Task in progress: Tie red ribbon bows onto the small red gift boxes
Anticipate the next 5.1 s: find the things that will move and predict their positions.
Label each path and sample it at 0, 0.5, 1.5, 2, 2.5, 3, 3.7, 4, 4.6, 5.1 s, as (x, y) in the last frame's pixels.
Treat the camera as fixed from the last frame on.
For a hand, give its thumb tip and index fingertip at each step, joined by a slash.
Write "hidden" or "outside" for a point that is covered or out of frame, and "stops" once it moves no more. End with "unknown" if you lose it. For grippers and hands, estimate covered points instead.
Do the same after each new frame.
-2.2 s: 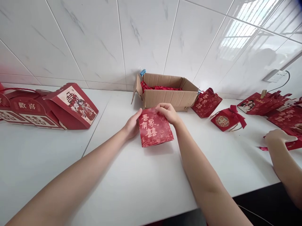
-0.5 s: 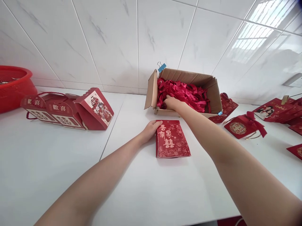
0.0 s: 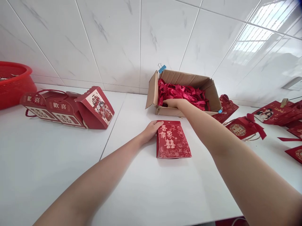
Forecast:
red floral gift box with gold characters: (172, 140) (173, 140) (172, 139) (172, 138) (171, 138) (179, 135) (201, 140) stops
dark red handle strap: hidden hidden (194, 75) (197, 116) (206, 114) (202, 117) (203, 149) (194, 173) (190, 179) (192, 166)
red satin ribbon bow: hidden hidden (180, 83) (182, 95) stops
left hand: (167, 122)/(166, 129) (167, 122)/(165, 128) (167, 122)/(167, 127) (167, 121)/(166, 126) (167, 120)/(168, 124) (179, 125)/(178, 120) (201, 151)/(198, 158) (202, 162)/(202, 164) (203, 168)/(200, 181) (205, 148)/(203, 153)

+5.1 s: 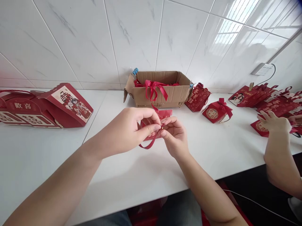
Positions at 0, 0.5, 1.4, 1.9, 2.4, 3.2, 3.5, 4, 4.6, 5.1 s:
red floral gift box with gold characters: (159, 122) (159, 122) (159, 122) (159, 122) (159, 122) (159, 122) (159, 122) (158, 127) (154, 126) (153, 128)
dark red handle strap: (150, 144) (157, 138) (152, 143) (159, 144) (159, 140) (156, 133) (157, 131) (162, 131) (158, 124) (157, 123)
left hand: (159, 127)/(159, 131) (159, 124)/(161, 129) (150, 122)/(147, 128) (154, 123)/(151, 131) (156, 122)/(156, 129) (151, 119)/(151, 127) (150, 120)/(150, 129) (154, 119)/(154, 127) (153, 114)/(156, 117) (152, 119)/(159, 122)
right hand: (160, 132)/(163, 127) (163, 128)/(165, 122) (156, 127)/(155, 122) (161, 125)/(158, 123) (162, 124)/(161, 122) (159, 124)/(156, 119) (158, 124)/(158, 122) (161, 123)/(161, 121) (160, 119)/(161, 118) (161, 119)/(160, 118)

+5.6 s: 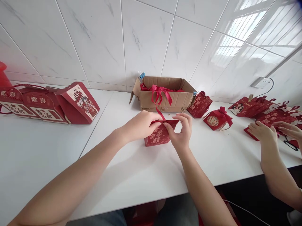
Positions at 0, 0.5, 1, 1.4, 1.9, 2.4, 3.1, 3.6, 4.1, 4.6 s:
red floral gift box with gold characters: (159, 132) (167, 126) (166, 130) (159, 137) (154, 137) (152, 142) (154, 147) (154, 145) (154, 146) (155, 142)
dark red handle strap: hidden hidden hidden (151, 118) (156, 118) (153, 130) (153, 137) (153, 134) (152, 137) (154, 135)
left hand: (158, 123)/(162, 130) (167, 132)/(161, 135) (163, 124)/(157, 126) (155, 122)/(152, 120) (153, 118)/(154, 114) (146, 131)/(162, 125) (150, 140)/(164, 136) (150, 138)/(157, 132) (150, 138)/(156, 132) (151, 136)/(153, 143)
right hand: (166, 122)/(170, 119) (171, 120)/(173, 122) (171, 120)/(174, 121) (163, 129)/(164, 129) (159, 139)/(157, 137) (160, 139)/(157, 138) (159, 139)/(158, 138) (157, 138)/(155, 137) (156, 139)/(156, 139) (159, 137)/(158, 138)

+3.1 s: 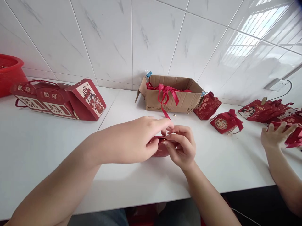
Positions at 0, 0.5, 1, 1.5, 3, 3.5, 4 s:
dark red handle strap: (160, 137) (159, 134) (158, 137) (160, 135) (171, 119) (172, 122) (173, 124)
left hand: (157, 140)/(172, 137) (157, 138)/(164, 132) (157, 138)/(163, 133) (157, 137)/(159, 143) (171, 125)/(177, 111) stops
right hand: (166, 140)/(165, 139) (163, 138)/(161, 138) (163, 139)/(163, 139) (165, 138)/(164, 139) (165, 133)/(164, 133) (166, 133)/(167, 130) (168, 130)/(168, 128)

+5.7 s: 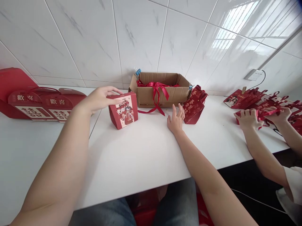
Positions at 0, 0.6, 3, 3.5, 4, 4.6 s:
red gift box with wedding couple picture: (124, 110) (141, 114) (144, 117) stops
open cardboard box of ribbons: (160, 90) (160, 90) hidden hidden (154, 90) (154, 90)
bunch of red ribbons and straps: hidden hidden hidden hidden (153, 73) (160, 88)
left hand: (127, 100)/(123, 93) (138, 122)/(137, 109) (137, 126)/(140, 112) (137, 125)/(140, 112) stops
right hand: (170, 116)/(173, 106) (157, 89)/(152, 87) unknown

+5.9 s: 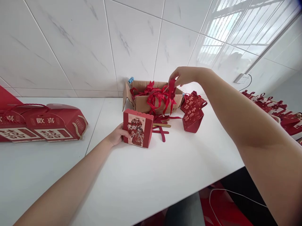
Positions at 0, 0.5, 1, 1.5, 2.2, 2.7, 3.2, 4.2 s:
bunch of red ribbons and straps: (163, 97) (160, 101) (160, 102) (163, 95) (159, 100) (161, 96) (158, 94) (150, 89)
right hand: (172, 88)/(172, 84) (157, 87)/(158, 88) (153, 89)/(152, 88) (172, 66)/(171, 65) (160, 102)/(169, 96) (165, 89)/(165, 87) unknown

